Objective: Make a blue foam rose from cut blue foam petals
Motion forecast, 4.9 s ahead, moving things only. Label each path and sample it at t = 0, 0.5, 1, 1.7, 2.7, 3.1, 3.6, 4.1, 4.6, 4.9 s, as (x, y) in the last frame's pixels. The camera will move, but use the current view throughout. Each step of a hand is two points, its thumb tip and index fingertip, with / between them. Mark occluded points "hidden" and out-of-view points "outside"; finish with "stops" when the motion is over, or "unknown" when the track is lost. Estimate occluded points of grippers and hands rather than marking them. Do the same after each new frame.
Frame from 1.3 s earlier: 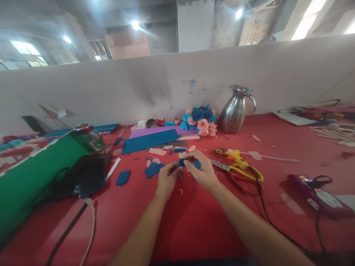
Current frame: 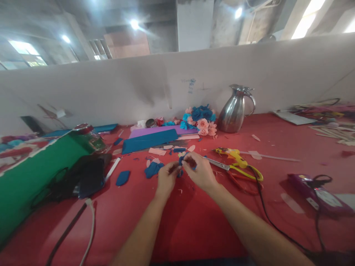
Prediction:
right hand: (185, 163)/(184, 163) (186, 162)/(186, 163) (185, 162)/(185, 164) (185, 161)/(185, 164) (185, 160)/(185, 165) (186, 159)/(185, 165) (185, 160)/(183, 160) (188, 159)/(185, 157) (189, 160)/(185, 156) (186, 162)/(186, 165)

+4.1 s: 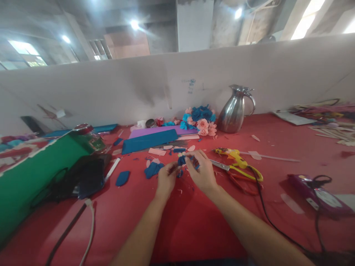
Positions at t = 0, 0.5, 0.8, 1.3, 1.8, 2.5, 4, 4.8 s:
blue foam rose: (181, 160) (181, 161) (180, 161) (179, 161) (179, 161) (179, 161) (165, 154) (174, 159)
left hand: (182, 167)/(183, 167) (182, 166)/(182, 165) (182, 166)/(182, 162) (182, 165)/(182, 162) (181, 166)/(182, 163) (180, 165)/(180, 162) (168, 159)/(167, 158) (178, 164)/(178, 161)
right hand: (188, 159)/(185, 158) (189, 160)/(185, 156) (186, 162)/(185, 165) (185, 162)/(185, 165) (184, 163)/(185, 167) (182, 165)/(184, 169) (189, 178)/(187, 175) (185, 164)/(184, 164)

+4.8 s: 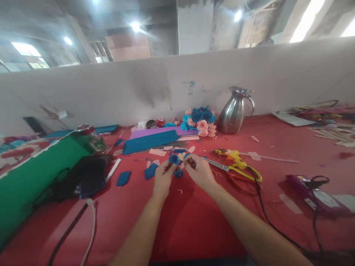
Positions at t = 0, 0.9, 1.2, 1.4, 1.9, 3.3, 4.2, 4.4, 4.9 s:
blue foam rose: (174, 160) (180, 160) (180, 157) (180, 157) (182, 159) stops
left hand: (178, 164)/(178, 161) (181, 166)/(183, 166) (181, 165)/(181, 168) (182, 166)/(180, 168) stops

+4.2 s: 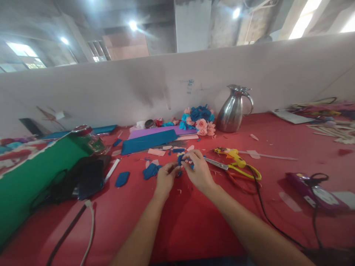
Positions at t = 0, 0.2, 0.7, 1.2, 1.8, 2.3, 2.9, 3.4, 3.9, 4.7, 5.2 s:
right hand: (185, 162)/(182, 161) (185, 162)/(184, 160) (184, 161)/(184, 158) (183, 163)/(183, 158) (185, 161)/(184, 162) (184, 161)/(183, 161) (184, 162)/(183, 161) (185, 161)/(184, 162) (188, 154)/(186, 159) (185, 158)/(186, 162) (185, 158)/(186, 162)

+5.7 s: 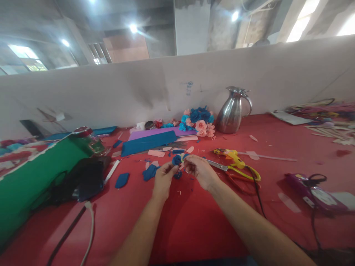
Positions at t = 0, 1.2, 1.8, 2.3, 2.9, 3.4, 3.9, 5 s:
blue foam rose: (177, 160) (178, 159) (176, 162) (166, 159) (161, 156) (157, 158) (154, 161) (123, 177)
left hand: (179, 167)/(179, 166) (182, 167)/(181, 168) (181, 168)/(180, 166) (173, 164)/(172, 163) (168, 162)/(167, 164) unknown
right hand: (186, 158)/(186, 161) (179, 169)/(180, 166) (183, 168)/(179, 163) (184, 167)/(179, 164) (182, 178)/(179, 179) (181, 179)/(180, 179) (181, 180)/(181, 180) (179, 178)/(180, 181)

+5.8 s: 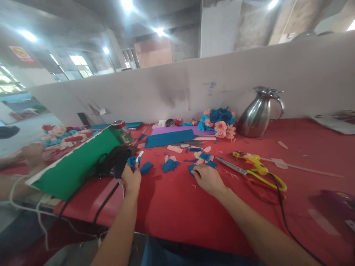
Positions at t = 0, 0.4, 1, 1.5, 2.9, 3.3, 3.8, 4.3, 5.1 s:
blue foam rose: (132, 161) (150, 159) (182, 157) stops
single blue foam petal: (191, 168) (197, 167) (194, 160) stops
right hand: (195, 171)/(195, 175) (191, 168)/(191, 171) (192, 164)/(195, 166) (192, 164)/(196, 166) (193, 165)/(196, 166) (193, 164)/(196, 165) (194, 163)/(198, 164) (193, 165)/(196, 166) (197, 159)/(201, 163)

